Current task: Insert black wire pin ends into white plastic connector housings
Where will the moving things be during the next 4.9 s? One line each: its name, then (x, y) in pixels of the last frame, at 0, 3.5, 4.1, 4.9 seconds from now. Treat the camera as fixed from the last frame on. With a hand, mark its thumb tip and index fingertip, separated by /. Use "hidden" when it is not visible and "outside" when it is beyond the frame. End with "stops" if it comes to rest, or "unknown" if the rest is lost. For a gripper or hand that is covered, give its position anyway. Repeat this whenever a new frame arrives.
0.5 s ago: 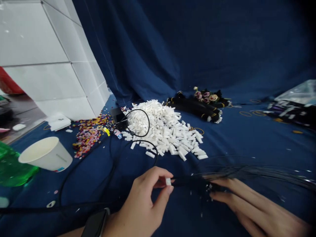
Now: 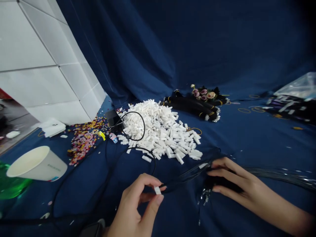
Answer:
white plastic connector housing: (157, 190) (150, 175) (152, 182) (158, 191)
black wire with pin ends: hidden hidden (164, 208) (165, 188)
left hand: (156, 192)/(160, 188) (156, 177)/(153, 174) (158, 183)/(154, 178) (162, 192)/(160, 184)

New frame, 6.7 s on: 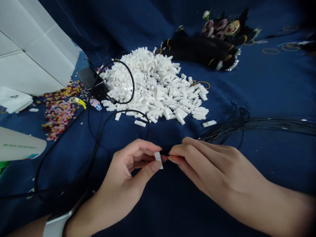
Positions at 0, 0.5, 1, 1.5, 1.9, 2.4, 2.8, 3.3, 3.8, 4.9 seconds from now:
white plastic connector housing: (159, 159) (159, 160) (161, 163) (148, 143) (150, 145) (155, 151) (156, 151) (156, 152) (156, 152) (158, 155)
black wire with pin ends: (166, 155) (167, 156) (165, 159) (170, 138) hidden hidden hidden hidden hidden hidden
black wire with pin ends: hidden hidden hidden hidden (178, 161) (170, 156) (168, 156) (168, 157) (169, 157) (170, 159)
left hand: (164, 157)/(162, 152) (165, 157)/(164, 153) (163, 162)/(167, 157) (152, 140)/(148, 135) (154, 144)/(151, 138) (160, 148)/(157, 142) (161, 149)/(158, 144) (160, 151)/(159, 145) (160, 151)/(160, 146) (163, 152)/(162, 145)
right hand: (176, 158)/(173, 157) (176, 156)/(175, 159) (173, 158)/(171, 164) unknown

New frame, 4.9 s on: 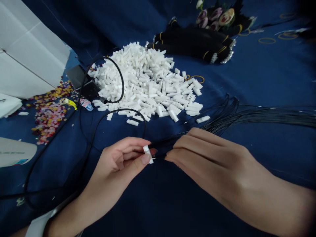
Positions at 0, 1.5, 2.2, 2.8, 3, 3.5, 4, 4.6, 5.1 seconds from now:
white plastic connector housing: (148, 154) (147, 155) (137, 141) (149, 152) (149, 153) (149, 153) (150, 156) (141, 145) (141, 146)
black wire with pin ends: (160, 158) (157, 160) (162, 136) hidden hidden hidden hidden hidden hidden
black wire with pin ends: hidden hidden (182, 160) (163, 160) (160, 159) (160, 159) (157, 161) (165, 139) hidden
left hand: (154, 151)/(152, 144) (154, 152)/(152, 144) (142, 139)/(139, 133) (154, 150)/(151, 147) (155, 150)/(151, 149) (154, 151)/(151, 150) (156, 152)/(152, 153) (146, 142)/(143, 144) (147, 143)/(143, 143)
right hand: (185, 156)/(177, 170) (169, 161)/(163, 164) (189, 156)/(189, 161) (180, 164)/(165, 160) (184, 169)/(166, 168) (185, 168)/(178, 179) (167, 168)/(164, 169) (214, 144)/(212, 146) (204, 141)/(205, 150)

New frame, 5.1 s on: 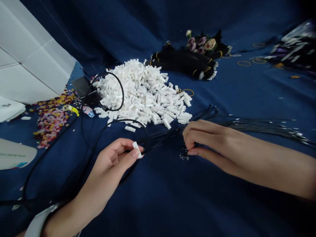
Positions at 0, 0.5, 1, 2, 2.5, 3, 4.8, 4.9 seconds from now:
white plastic connector housing: (137, 149) (143, 155) (143, 155) (144, 157) (143, 156) (143, 158) hidden hidden
black wire with pin ends: (186, 153) (165, 163) (164, 167) (156, 161) (153, 161) (152, 164) hidden hidden
left hand: (142, 147)/(139, 147) (147, 153)/(142, 153) (147, 152)/(142, 154) (148, 155)/(144, 154) (147, 154)/(143, 156) (149, 156)/(145, 156) (151, 199)/(151, 146) (131, 183)/(139, 134)
right hand: (190, 146)/(192, 154) (175, 156)/(167, 161) (176, 161)/(172, 165) (171, 164)/(161, 162) (165, 161)/(164, 167) (160, 165)/(161, 169) unknown

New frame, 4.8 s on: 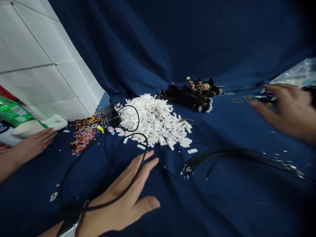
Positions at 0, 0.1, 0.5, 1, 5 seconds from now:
white plastic connector housing: hidden hidden hidden (158, 178) (144, 169)
left hand: (156, 201)/(158, 161) (145, 180)/(150, 151) (109, 146)/(123, 157) (167, 186)/(167, 182) (150, 172)/(146, 172)

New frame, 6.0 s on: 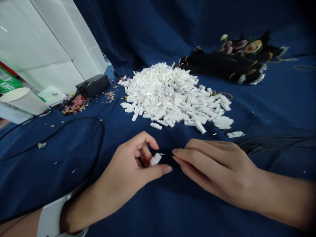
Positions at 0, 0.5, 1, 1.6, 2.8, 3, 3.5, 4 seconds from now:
white plastic connector housing: (156, 159) (157, 153) (159, 156) (159, 158) (156, 149) (157, 149) (161, 155) (162, 156)
black wire with pin ends: (169, 154) (171, 155) (170, 156) (170, 157) (183, 138) (183, 137) (240, 128) (236, 128)
black wire with pin ends: hidden hidden hidden hidden hidden (218, 160) (169, 153) (168, 153)
left hand: (171, 167)/(158, 155) (166, 158)/(167, 156) (168, 163)/(165, 162) (169, 166)/(165, 166) (162, 148)/(164, 150) (163, 149)/(165, 148) (166, 155)/(168, 159) (168, 158)/(169, 164)

